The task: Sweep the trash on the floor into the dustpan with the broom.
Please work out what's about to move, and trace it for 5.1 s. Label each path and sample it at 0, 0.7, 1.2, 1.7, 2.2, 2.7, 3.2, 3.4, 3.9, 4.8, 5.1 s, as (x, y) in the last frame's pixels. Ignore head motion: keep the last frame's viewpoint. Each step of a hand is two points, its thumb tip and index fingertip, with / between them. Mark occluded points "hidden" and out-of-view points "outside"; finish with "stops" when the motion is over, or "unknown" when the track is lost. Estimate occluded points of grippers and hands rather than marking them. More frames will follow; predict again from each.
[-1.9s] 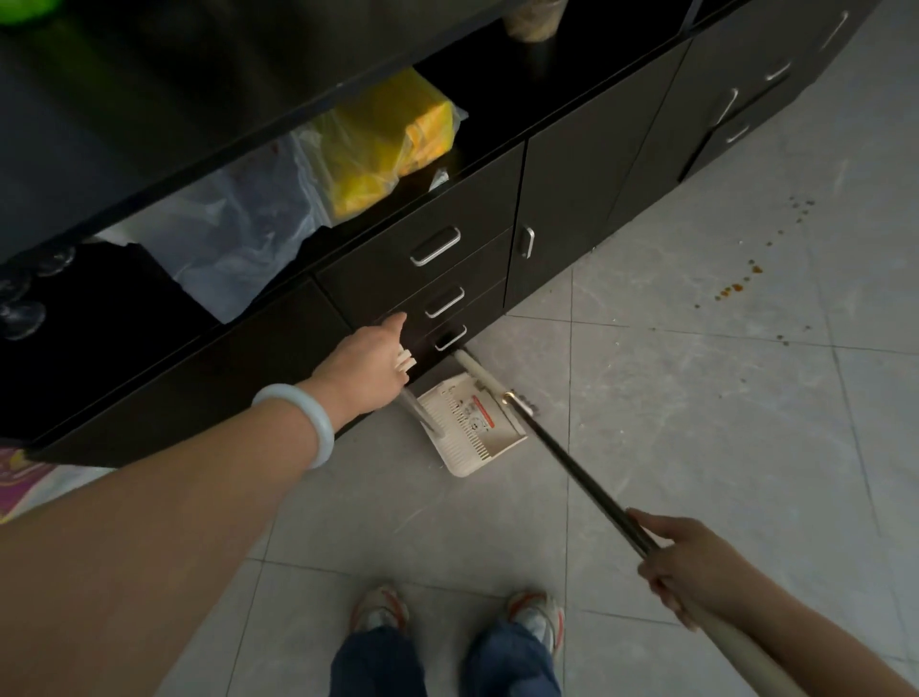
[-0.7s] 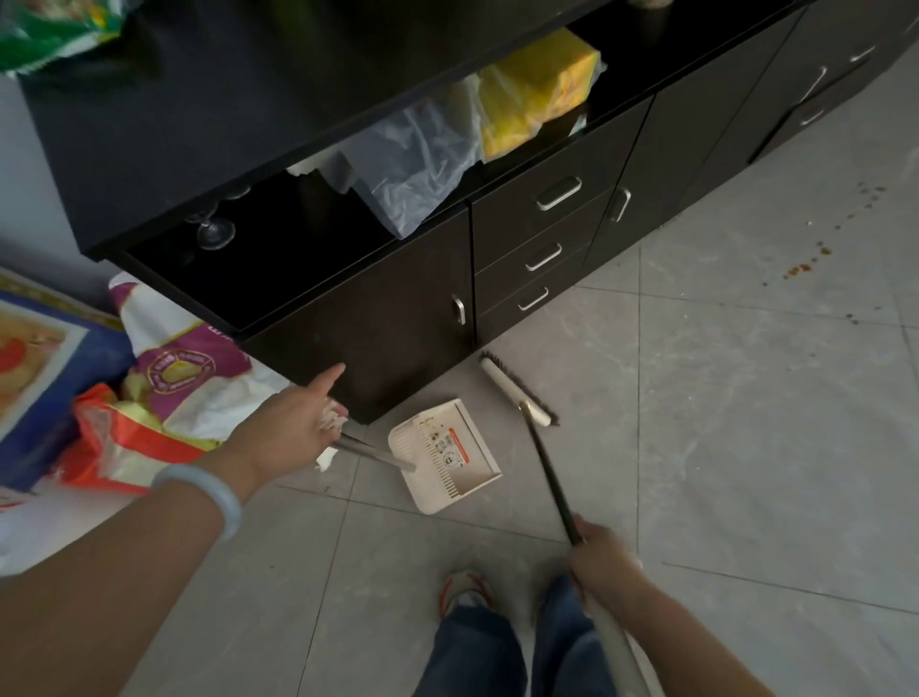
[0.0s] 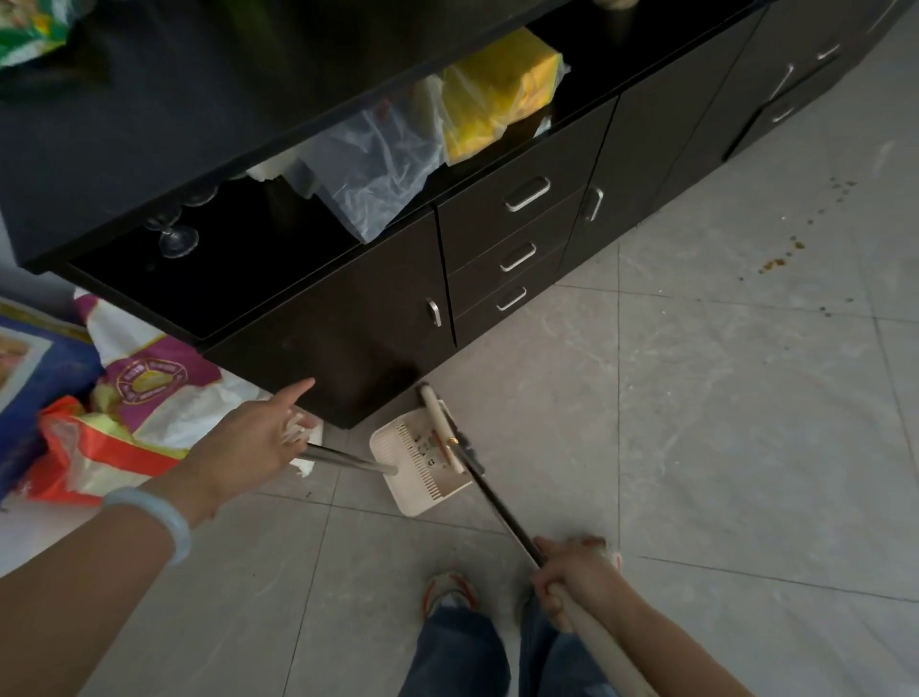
beige long-handled dustpan: (416, 461) (643, 382) (671, 381) (690, 404) (705, 397) (722, 325) (721, 252) (715, 236) (716, 224) (676, 223) (686, 213)
broom with metal handle: (503, 513) (786, 440) (815, 464) (767, 497) (754, 476) (872, 391) (803, 290) (757, 319) (754, 304) (723, 271) (802, 247)
left hand: (308, 439)/(312, 375) (574, 333)/(581, 272) (623, 318)/(636, 260) (642, 336)/(671, 279) (644, 328)/(673, 270) (656, 264)/(668, 204) (676, 191)/(688, 138) (675, 177)/(689, 126) (671, 171)/(684, 120) (603, 178)/(596, 127) (611, 180)/(609, 131)
right hand: (541, 603)/(533, 584) (794, 503)/(788, 498) (861, 569)/(843, 521) (811, 602)/(796, 544) (796, 570)/(773, 523) (885, 453)/(863, 425) (796, 312)/(782, 321) (783, 356)/(762, 351) (769, 346)/(748, 339) (744, 296)/(723, 301) (848, 293)/(811, 271)

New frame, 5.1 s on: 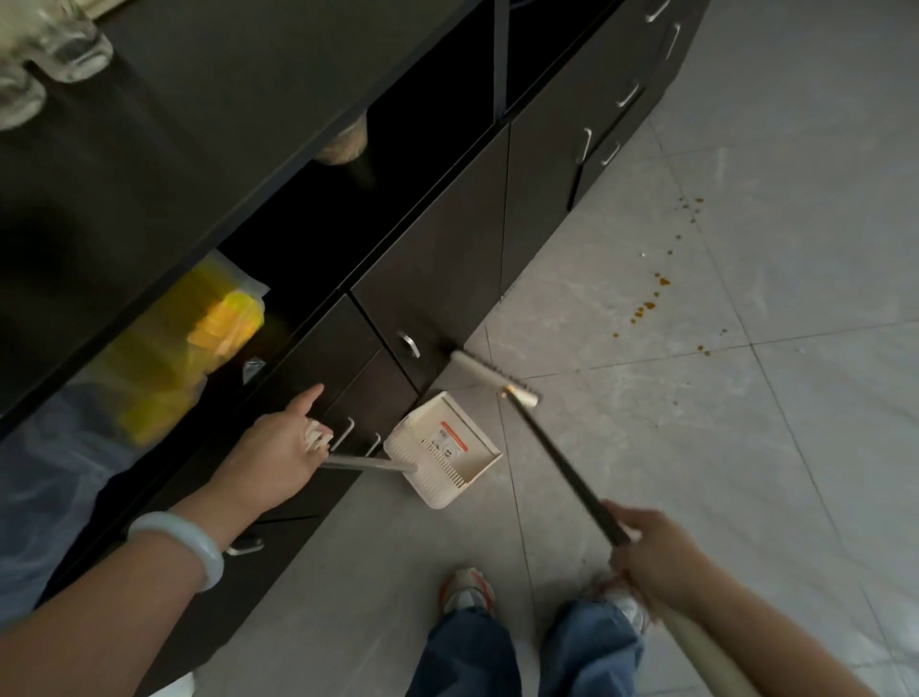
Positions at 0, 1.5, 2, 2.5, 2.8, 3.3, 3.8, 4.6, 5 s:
beige long-handled dustpan: (439, 450) (710, 432) outside outside outside outside outside outside outside
broom with metal handle: (573, 479) (811, 568) outside outside outside outside outside outside outside
left hand: (326, 449)/(316, 377) (635, 386)/(659, 317) (879, 339)/(904, 275) outside outside outside outside outside outside
right hand: (623, 562)/(588, 511) outside/(818, 631) outside outside outside outside outside outside outside

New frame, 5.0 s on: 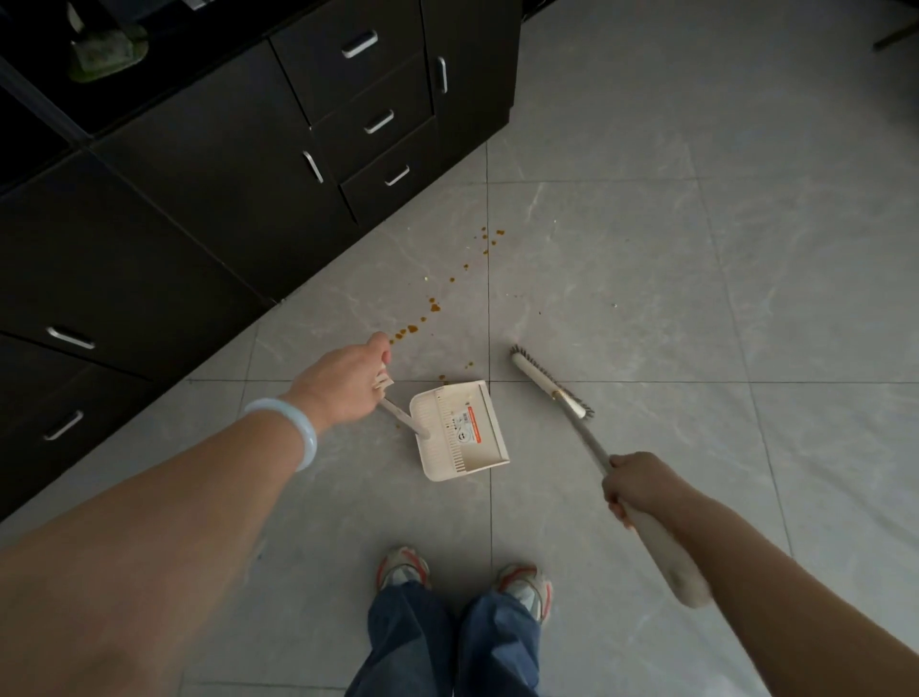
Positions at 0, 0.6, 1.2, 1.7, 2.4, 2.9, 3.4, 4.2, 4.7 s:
beige long-handled dustpan: (455, 431) (462, 403) (603, 312) (616, 308) (620, 321) (636, 441) (635, 445) (611, 329) (614, 307)
broom with metal handle: (596, 450) (611, 410) (720, 300) (746, 321) (742, 349) (766, 496) (769, 522) (750, 345) (730, 336)
left hand: (381, 390)/(388, 362) (399, 379)/(401, 354) (541, 277)/(538, 255) (541, 280)/(535, 256) (542, 297)/(545, 273) (565, 379)/(580, 362) (577, 388)/(600, 372) (539, 300)/(542, 275) (524, 276)/(517, 254)
right hand: (613, 499)/(602, 488) (642, 464)/(630, 433) (747, 334)/(727, 324) (816, 361)/(772, 338) (787, 397)/(763, 371) (764, 553)/(769, 542) (789, 612)/(778, 576) (766, 394)/(748, 382) (794, 390)/(760, 385)

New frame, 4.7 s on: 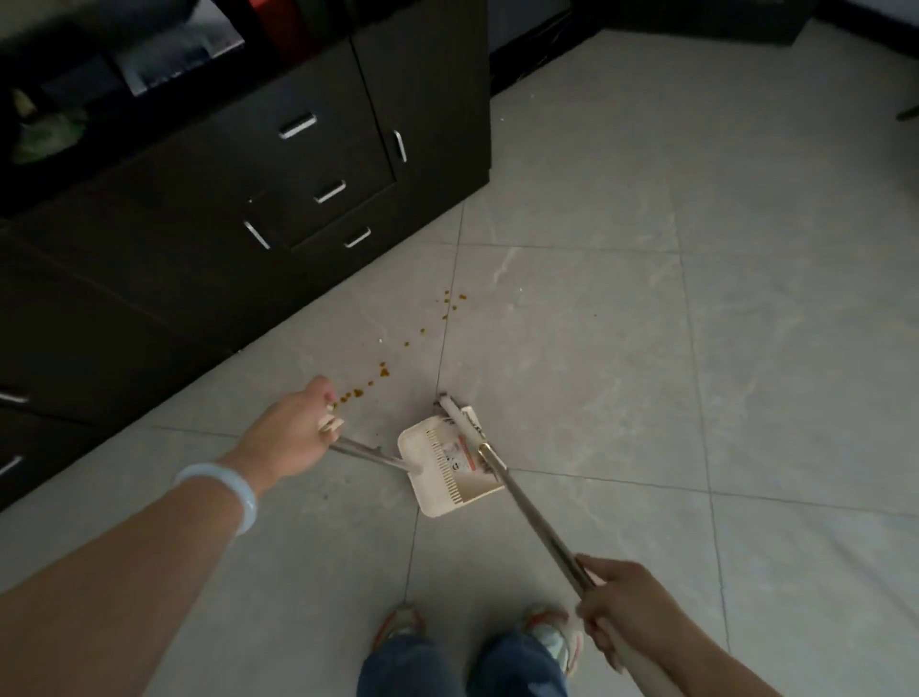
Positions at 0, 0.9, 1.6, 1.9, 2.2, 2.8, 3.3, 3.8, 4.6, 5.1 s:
beige long-handled dustpan: (444, 464) (463, 379) (497, 373) (505, 344) (537, 275) (559, 242) (561, 245) (565, 250) (564, 252) (533, 274)
broom with metal handle: (546, 530) (562, 360) (608, 332) (636, 293) (633, 201) (673, 185) (679, 213) (658, 202) (672, 201) (641, 209)
left hand: (339, 425)/(334, 401) (369, 390)/(346, 375) (405, 409)/(384, 391) (427, 385)/(410, 361) (474, 292)/(452, 268) (488, 249)/(464, 230) (490, 246)/(468, 228) (491, 250)/(469, 234) (493, 255)/(468, 238) (474, 298)/(446, 286)
right hand: (586, 630)/(568, 602) (599, 388)/(587, 388) (664, 346)/(646, 357) (726, 300)/(670, 298) (683, 214)/(663, 220) (750, 181)/(702, 175) (730, 205)/(708, 223) (703, 194)/(678, 209) (738, 181)/(692, 199) (714, 195)/(668, 209)

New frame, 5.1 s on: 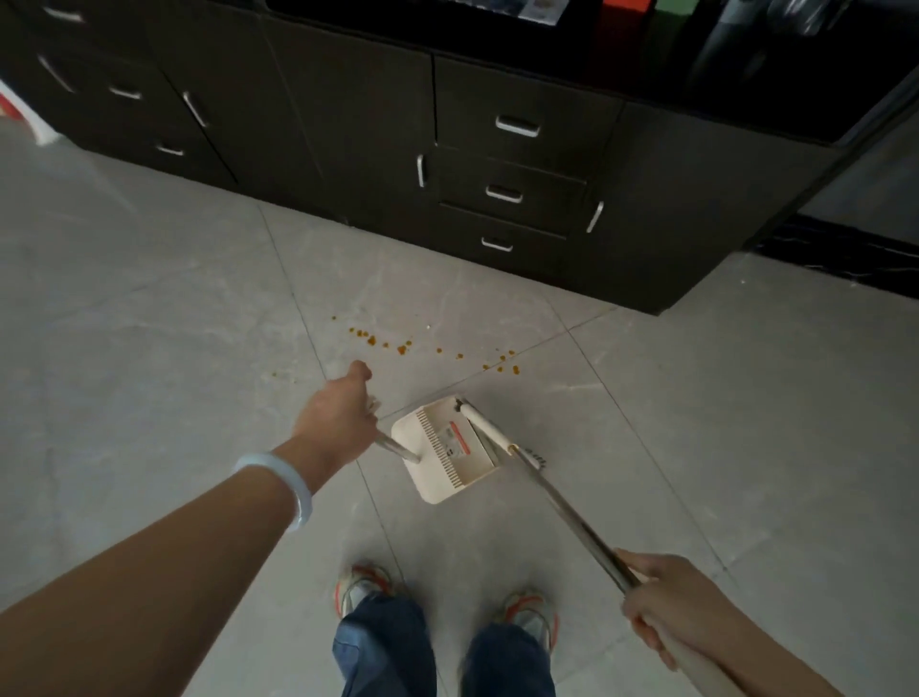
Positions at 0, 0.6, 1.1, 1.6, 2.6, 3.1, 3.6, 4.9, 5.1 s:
beige long-handled dustpan: (441, 450) (365, 409) (360, 416) (376, 441) (468, 478) (550, 477) (590, 492) (796, 422) (790, 417)
broom with metal handle: (582, 529) (472, 333) (515, 415) (534, 499) (581, 560) (704, 523) (689, 589) outside (904, 504)
left hand: (368, 409)/(366, 374) (286, 378)/(276, 353) (281, 378)/(275, 353) (291, 414)/(280, 383) (388, 431)/(393, 400) (476, 417)/(482, 384) (529, 430)/(534, 395) (738, 380)/(728, 348) (731, 376)/(722, 342)
right hand: (640, 620)/(602, 564) (488, 369)/(486, 367) (552, 456)/(533, 423) (594, 587)/(562, 523) (612, 641)/(584, 606) (722, 599)/(706, 564) outside/(710, 635) outside outside/(918, 552)

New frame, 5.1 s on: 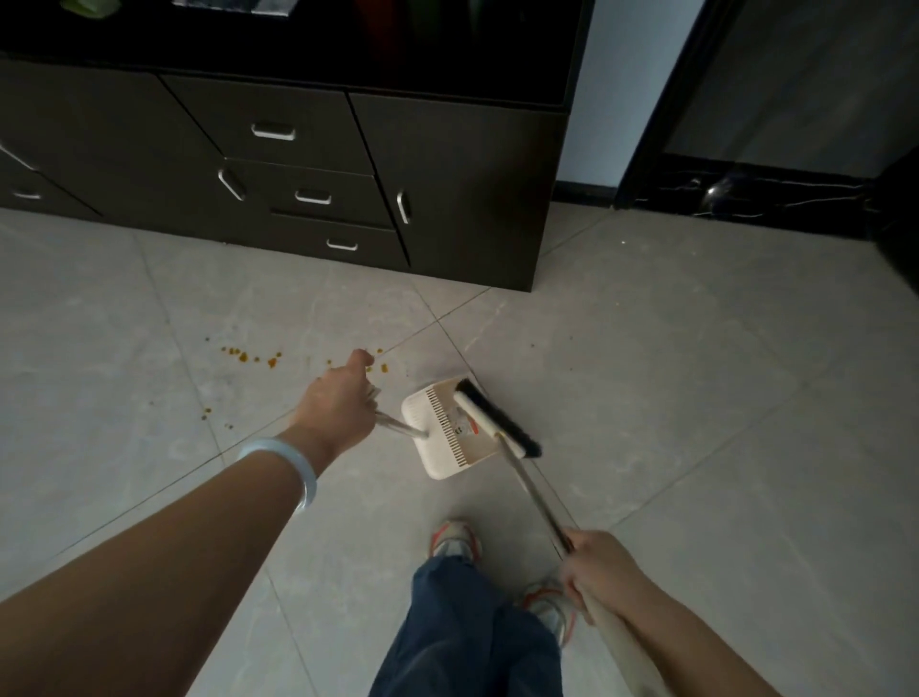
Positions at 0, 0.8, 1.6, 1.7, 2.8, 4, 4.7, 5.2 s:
beige long-handled dustpan: (447, 428) (431, 418) (463, 383) (502, 366) (649, 271) (649, 292) (652, 300) (621, 318)
broom with metal handle: (544, 510) (545, 482) (632, 395) (671, 365) (750, 228) (748, 282) (754, 292) (747, 279)
left hand: (370, 395)/(368, 358) (361, 386)/(361, 348) (403, 360)/(404, 323) (437, 345)/(435, 309) (575, 287)/(557, 258) (576, 283)/(557, 255) (576, 285)/(556, 257) (541, 297)/(517, 274)
right hand: (573, 586)/(544, 561) (569, 573)/(540, 523) (662, 466)/(638, 457) (705, 433)/(685, 428) (797, 256)/(765, 255) (785, 319)/(756, 313) (777, 341)/(760, 341) (792, 329)/(759, 311)

